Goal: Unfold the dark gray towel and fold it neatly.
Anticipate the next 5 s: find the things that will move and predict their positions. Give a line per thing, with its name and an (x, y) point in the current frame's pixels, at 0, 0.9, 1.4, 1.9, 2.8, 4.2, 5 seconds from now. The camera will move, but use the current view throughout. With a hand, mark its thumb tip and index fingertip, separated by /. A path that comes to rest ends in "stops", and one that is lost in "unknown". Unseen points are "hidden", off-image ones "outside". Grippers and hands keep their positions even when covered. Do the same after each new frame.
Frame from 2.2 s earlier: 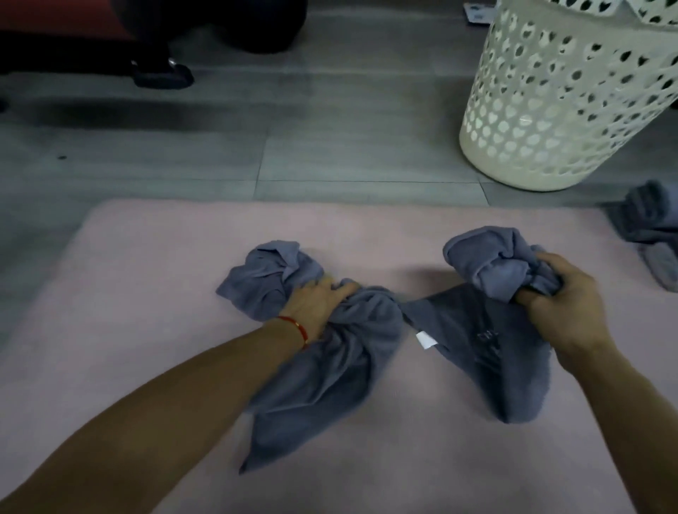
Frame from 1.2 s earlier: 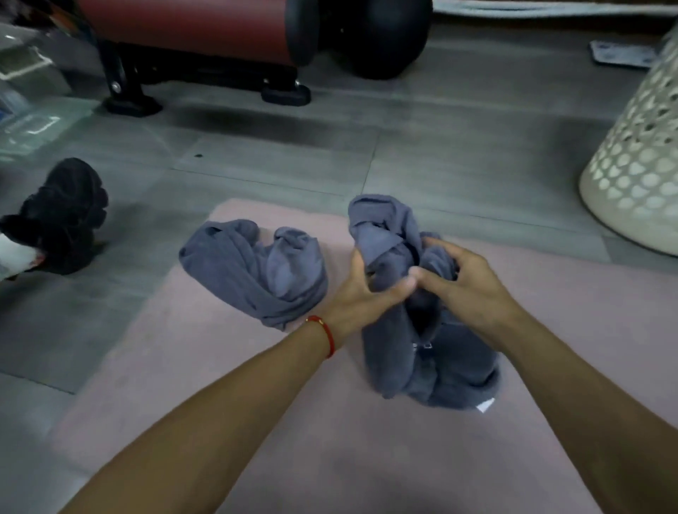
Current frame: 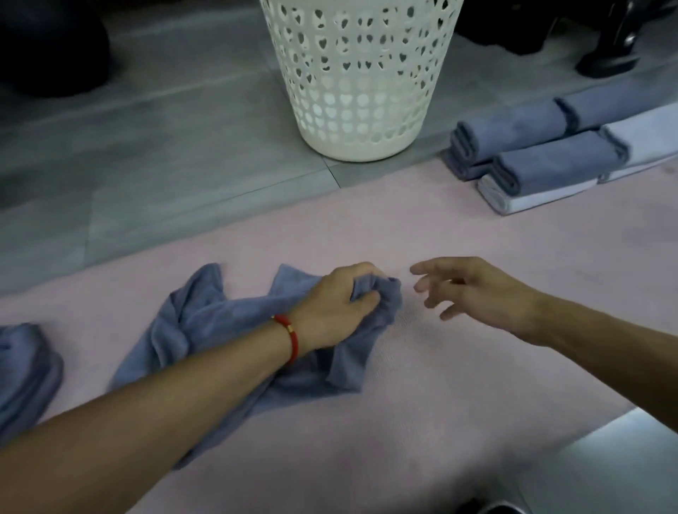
dark gray towel with white logo: (249, 329) (232, 339) (371, 325) (452, 344) (392, 358) (339, 408) (186, 426)
left hand: (370, 291)/(382, 294) (169, 249)/(168, 245) (359, 147)/(353, 145) (481, 191)/(482, 183) (210, 413)/(232, 382) (189, 493)/(161, 478) outside
right hand: (429, 291)/(405, 271) (372, 305)/(398, 312) (571, 324)/(535, 317) (645, 355)/(652, 365) (383, 316)/(372, 314) (237, 354)/(234, 341) (58, 334)/(53, 336)

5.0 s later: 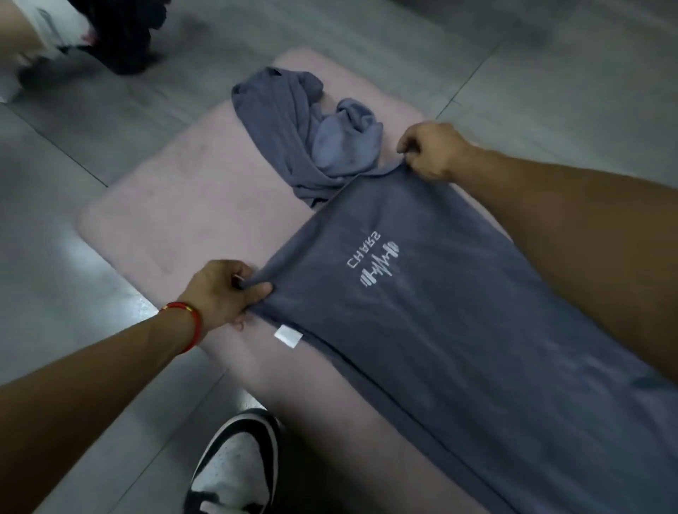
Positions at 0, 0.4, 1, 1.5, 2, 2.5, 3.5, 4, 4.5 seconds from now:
dark gray towel with white logo: (498, 366) (420, 330) (420, 330) (450, 326) (480, 361) (505, 404) outside outside (619, 472)
crumpled dark gray towel: (307, 136) (302, 135) (251, 135) (257, 138) stops
left hand: (268, 288)/(252, 294) (285, 280)/(264, 230) (285, 282)/(266, 236) (251, 287)/(235, 294) (239, 291)/(229, 270) (515, 338)/(552, 308) outside outside outside
right hand: (415, 162)/(404, 158) (305, 172)/(334, 138) (281, 144)/(291, 150) (405, 125)/(405, 127) (417, 210)/(398, 190) outside outside outside outside

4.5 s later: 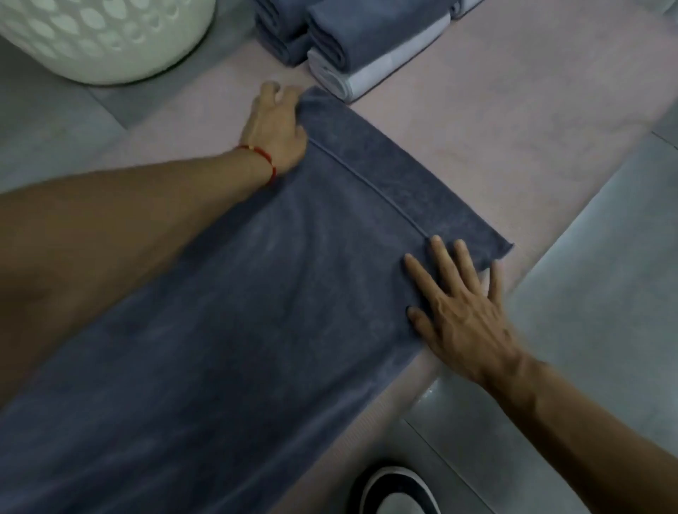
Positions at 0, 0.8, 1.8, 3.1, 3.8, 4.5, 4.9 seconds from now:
dark gray towel with white logo: (249, 318) (140, 411) (186, 382) (270, 316) (319, 278) (310, 274) (310, 274)
left hand: (292, 129)/(286, 102) outside outside (114, 217)/(122, 184) (293, 79)/(302, 71) (298, 90)/(314, 78) (165, 46)/(185, 36)
right hand: (411, 303)/(414, 252) outside/(138, 512) outside (395, 300)/(404, 316) (499, 229)/(498, 234) (496, 241)/(498, 240) (523, 190)/(502, 194)

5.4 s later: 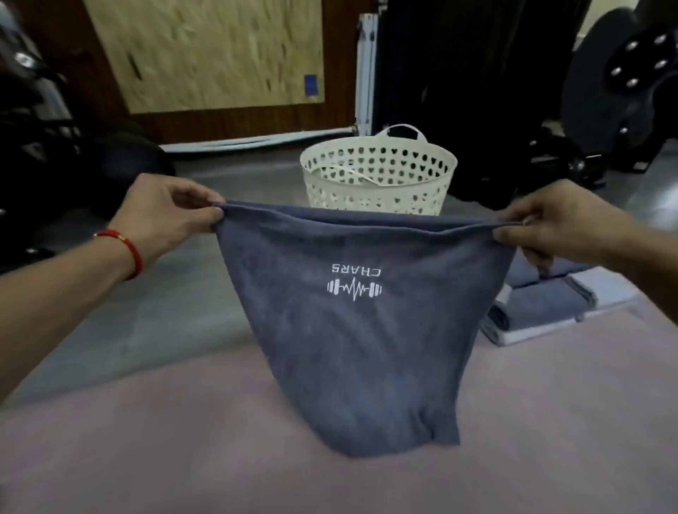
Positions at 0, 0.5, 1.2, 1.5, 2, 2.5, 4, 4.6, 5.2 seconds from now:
dark gray towel with white logo: (360, 323) (172, 292) (194, 318) (213, 324) (262, 419) (280, 453) (286, 481) (286, 471) (285, 481)
left hand: (221, 214)/(222, 206) outside (2, 242)/outside (27, 238)/(39, 222) outside outside (170, 402)/(166, 403) (172, 392)/(164, 390) (247, 420)/(239, 391)
right hand: (502, 234)/(499, 237) (367, 204)/(361, 196) (364, 166)/(349, 150) (364, 182)/(357, 184) (377, 392)/(383, 400) (412, 500)/(415, 469) (344, 331)/(341, 337) (345, 333)/(347, 323) (311, 390)/(319, 359)

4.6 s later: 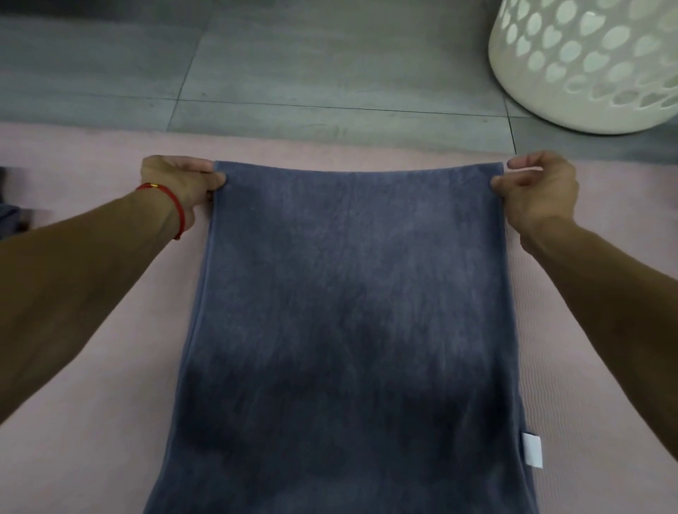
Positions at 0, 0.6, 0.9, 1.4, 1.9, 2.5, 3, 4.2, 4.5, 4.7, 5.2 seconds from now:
dark gray towel with white logo: (352, 334) (348, 344) (348, 344) (348, 344) (342, 351) (346, 326) (338, 420) (342, 328) stops
left hand: (228, 176)/(217, 170) (315, 250)/(313, 209) (324, 375)/(336, 325) outside/(260, 509) outside/(253, 504) (152, 417)/(149, 410) (123, 497)/(127, 498) (298, 339)/(299, 289) (305, 338)/(301, 284) (364, 357)/(370, 300) (366, 355)/(372, 300)
right hand: (496, 182)/(509, 167) (413, 247)/(438, 206) (393, 397)/(396, 340) outside/(449, 508) outside (540, 406)/(530, 409) (581, 504)/(560, 506) (405, 333)/(409, 282) (486, 319)/(514, 297) (481, 314)/(504, 308) (506, 305)/(499, 321)

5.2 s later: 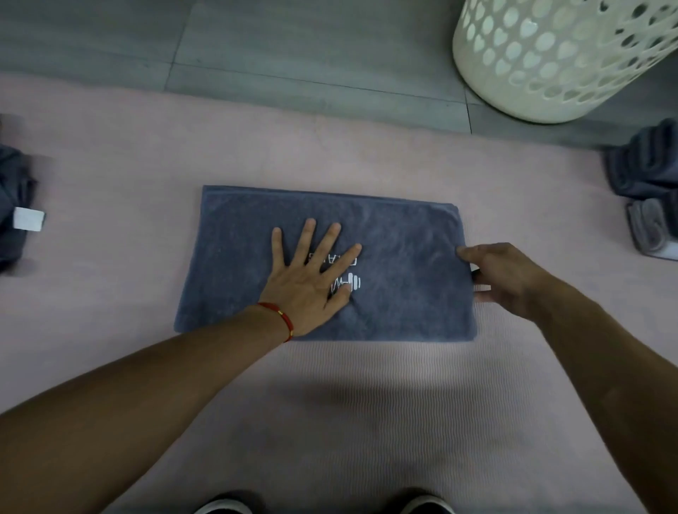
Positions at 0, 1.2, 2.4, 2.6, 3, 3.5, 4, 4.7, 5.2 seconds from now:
dark gray towel with white logo: (331, 265) (261, 261) (402, 319) (400, 314) (400, 314) (400, 314) (399, 329) (393, 306) (393, 308)
left hand: (350, 284)/(355, 242) (189, 259)/(190, 264) (372, 274)/(371, 239) (387, 316)/(388, 272) (386, 324)/(397, 273) (384, 415)/(389, 334) (324, 350)/(333, 343) (322, 287)/(310, 274) (328, 294)/(317, 292)
right hand: (459, 245)/(454, 259) (299, 264)/(294, 248) (469, 324)/(485, 301) (406, 298)/(407, 254) (412, 298)/(420, 247) (448, 372)/(412, 308) (469, 356)/(481, 363) (406, 295)/(417, 265) (460, 298)/(480, 281)

